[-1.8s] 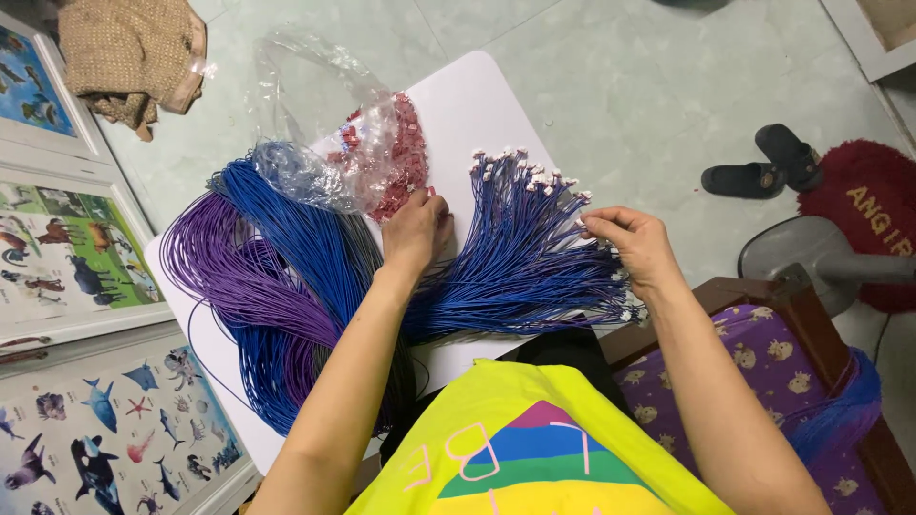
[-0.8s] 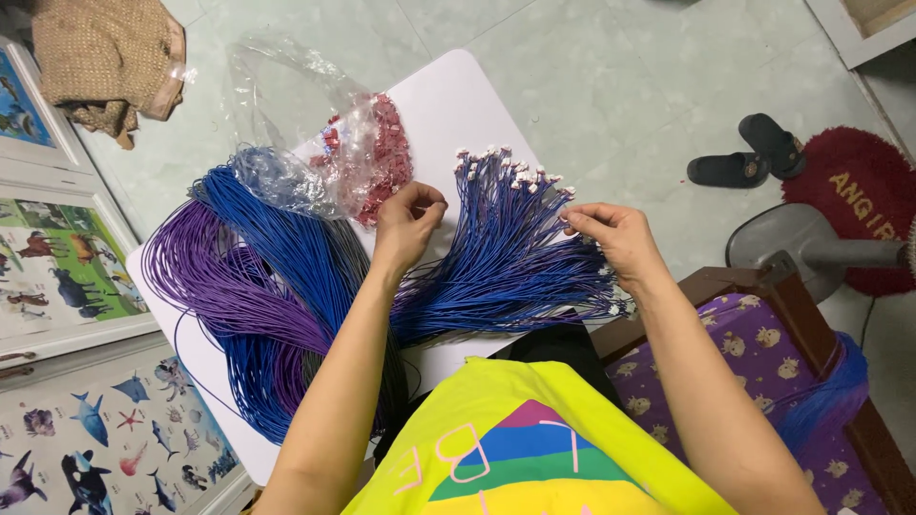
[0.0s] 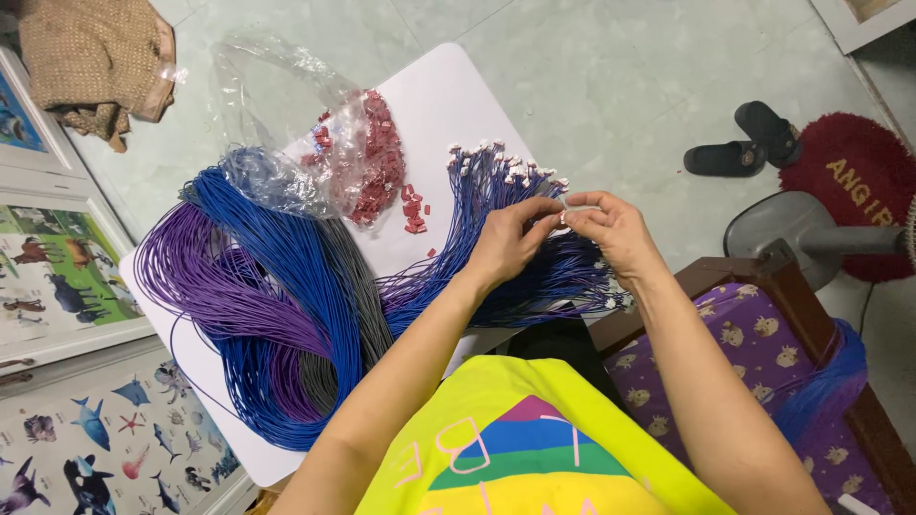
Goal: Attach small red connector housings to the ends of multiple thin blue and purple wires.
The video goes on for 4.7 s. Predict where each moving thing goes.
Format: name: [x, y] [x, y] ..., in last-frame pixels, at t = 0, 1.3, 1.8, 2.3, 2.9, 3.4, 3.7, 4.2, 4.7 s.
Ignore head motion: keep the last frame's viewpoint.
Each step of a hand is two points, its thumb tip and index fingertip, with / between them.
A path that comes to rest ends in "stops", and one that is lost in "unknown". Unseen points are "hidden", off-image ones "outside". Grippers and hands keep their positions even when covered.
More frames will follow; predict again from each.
small red connector housing: [431, 253] [431, 253] hidden hidden [535, 227] [557, 221] [563, 217] hidden hidden
left hand: [557, 220]/[557, 207] [553, 211]/[554, 192] [485, 204]/[474, 185] [429, 251]/[424, 241] [533, 229]/[536, 216] [553, 226]/[556, 214] [559, 229]/[558, 213] [537, 204]/[531, 181] [426, 208]/[418, 208]
right hand: [569, 217]/[567, 200] [574, 204]/[564, 206] [566, 224]/[575, 211] [569, 217]/[577, 216] [569, 218]/[563, 211] [565, 220]/[560, 226] [569, 216]/[564, 222] [569, 220]/[579, 213] [569, 217]/[579, 212]

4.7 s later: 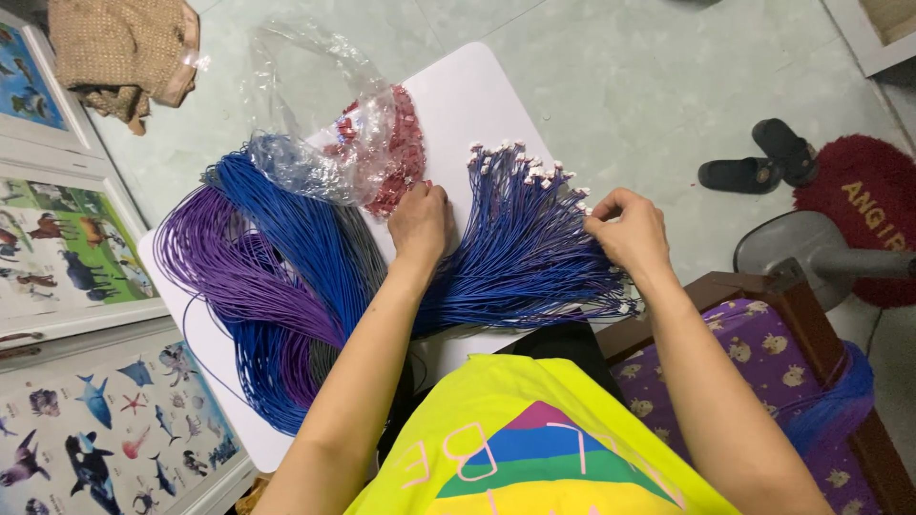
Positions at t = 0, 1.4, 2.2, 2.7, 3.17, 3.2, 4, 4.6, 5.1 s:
bunch of blue and purple wires with white plugs: [532, 280] [553, 286] [549, 287] [553, 290] [549, 290] [551, 290] [536, 291] [552, 295] [558, 295]
left hand: [446, 205]/[438, 205] [579, 231]/[583, 219] [560, 219]/[565, 195] [553, 221]/[561, 196] [556, 212]/[562, 199] [557, 211]/[562, 198] [439, 193]/[433, 181] [591, 232]/[586, 221] [594, 237]/[591, 223]
right hand: [589, 222]/[599, 217] [590, 226]/[582, 228] [596, 229]/[589, 219] [584, 228]/[589, 221] [599, 244]/[592, 241] [600, 246]/[592, 240] [607, 237]/[596, 230] [605, 235]/[599, 224] [601, 229]/[593, 232]

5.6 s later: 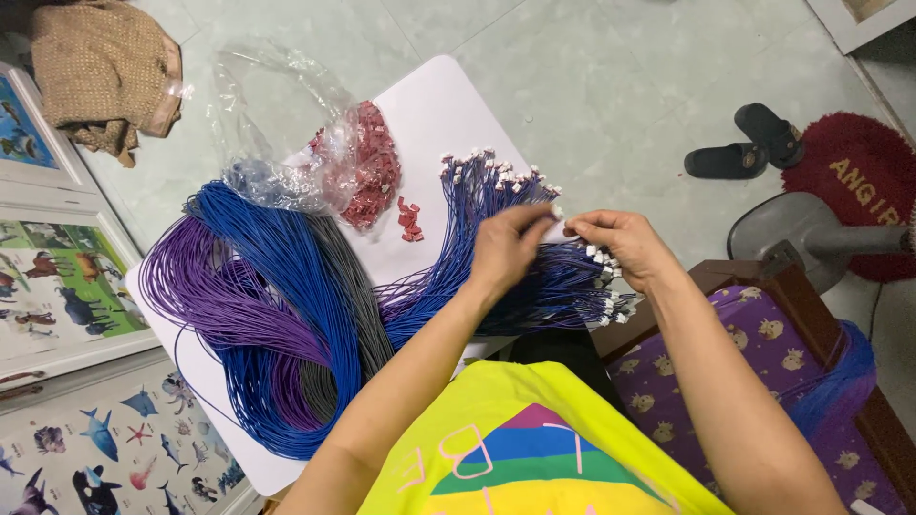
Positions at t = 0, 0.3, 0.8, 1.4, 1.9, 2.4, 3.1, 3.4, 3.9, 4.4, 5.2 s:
bunch of blue and purple wires with white plugs: [535, 295] [527, 293] [514, 295] [518, 295] [538, 287] [541, 290] [538, 290] [540, 290] [542, 291] [537, 293] [532, 292]
left hand: [548, 221]/[548, 207] [518, 201]/[503, 192] [413, 208]/[404, 203] [497, 201]/[500, 205] [567, 218]/[566, 212] [569, 234]/[563, 222] [561, 238]/[558, 225] [565, 236]/[565, 224] [569, 234]/[571, 218] [567, 238]/[582, 217] [553, 233]/[565, 216]
right hand: [578, 229]/[569, 225] [576, 244]/[566, 231] [587, 227]/[568, 221] [592, 216]/[579, 217] [582, 220]/[572, 221] [583, 224]/[577, 211] [580, 229]/[570, 231] [578, 231]/[570, 233] [581, 231]/[572, 229] [581, 235]/[575, 236] [580, 224]/[566, 224]

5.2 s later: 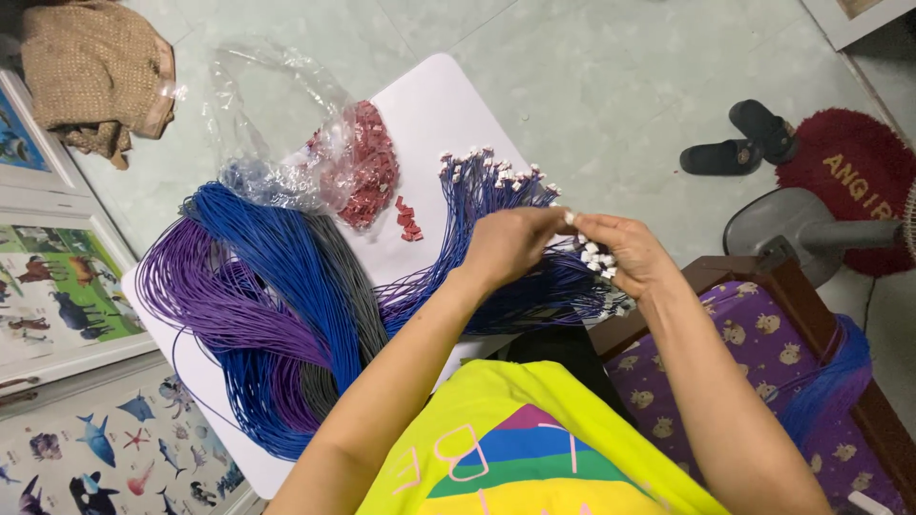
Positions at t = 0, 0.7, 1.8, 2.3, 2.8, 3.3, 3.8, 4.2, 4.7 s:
bunch of blue and purple wires with white plugs: [532, 290] [512, 292] [512, 294] [525, 294] [535, 288] stops
left hand: [553, 230]/[565, 213] [395, 197]/[390, 194] [402, 194]/[395, 190] [552, 221]/[550, 210] [567, 231]/[566, 217] [557, 233]/[558, 220] [564, 235]/[560, 222] [564, 234]/[561, 220] [552, 222]/[546, 219]

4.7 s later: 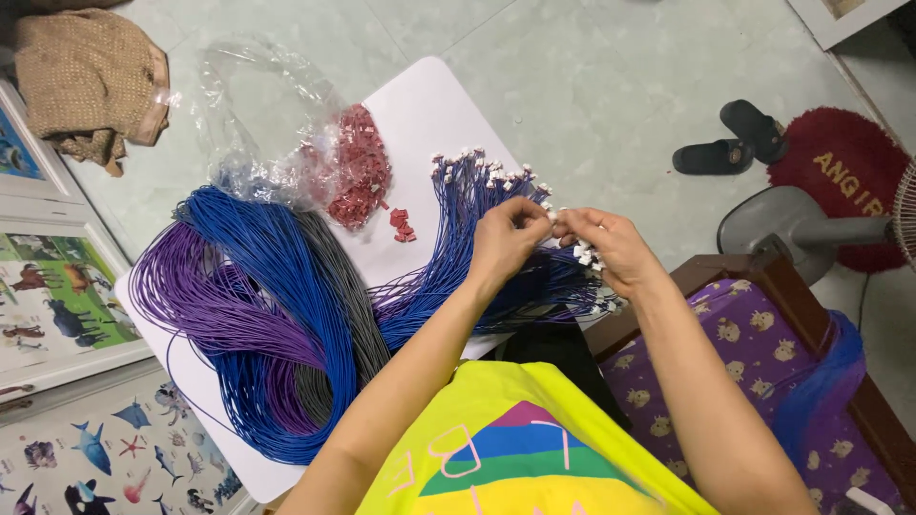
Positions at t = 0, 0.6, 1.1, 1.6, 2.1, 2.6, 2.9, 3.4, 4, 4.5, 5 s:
bunch of blue and purple wires with white plugs: [527, 286] [525, 288] [507, 290] [508, 288] [525, 289] [524, 288] [524, 288] [529, 288] [524, 287] [506, 290] [505, 293]
left hand: [545, 220]/[539, 218] [543, 234]/[541, 229] [401, 212]/[397, 211] [406, 216]/[396, 207] [559, 237]/[564, 205] [552, 225]/[554, 212] [548, 228]/[551, 215] [551, 226]/[560, 207] [541, 218]/[547, 198] [382, 202]/[383, 198] [386, 212]/[379, 202]

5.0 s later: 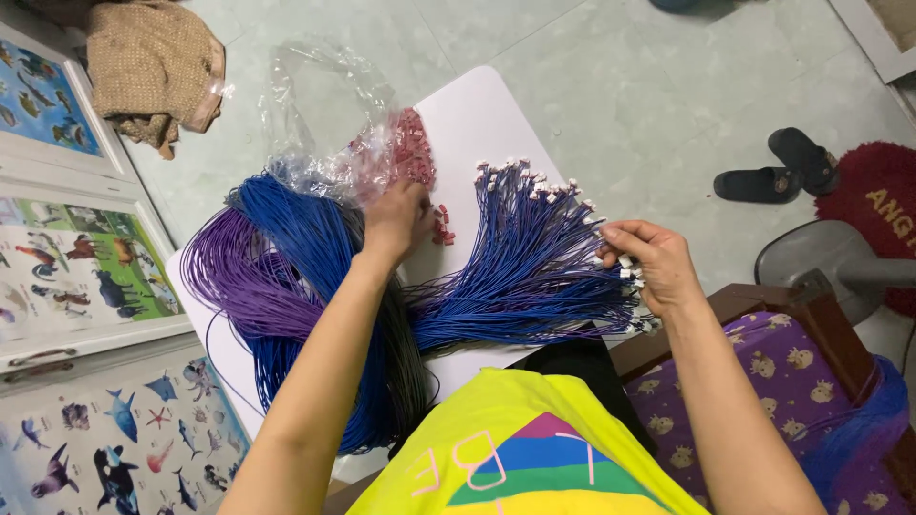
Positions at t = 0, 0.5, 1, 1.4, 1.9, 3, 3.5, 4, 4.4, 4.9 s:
bunch of blue and purple wires with white plugs: [538, 302] [561, 303] [571, 303] [572, 304] [567, 310] [540, 302] [555, 302] stops
left hand: [427, 212]/[422, 201] [595, 246]/[593, 233] [599, 245]/[597, 235] [595, 247]/[604, 228] [598, 271]/[601, 258] [441, 208]/[436, 203] [591, 242]/[597, 231] [586, 243]/[582, 231] [585, 241]/[589, 233] [583, 235]/[587, 223]
right hand: [610, 232]/[603, 231] [611, 238]/[605, 230] [607, 237]/[597, 240] [613, 237]/[603, 241] [622, 224]/[608, 215] [605, 232]/[594, 231] [607, 227]/[596, 233] [600, 240]/[598, 212] [598, 241]/[590, 241] [602, 234]/[591, 236]

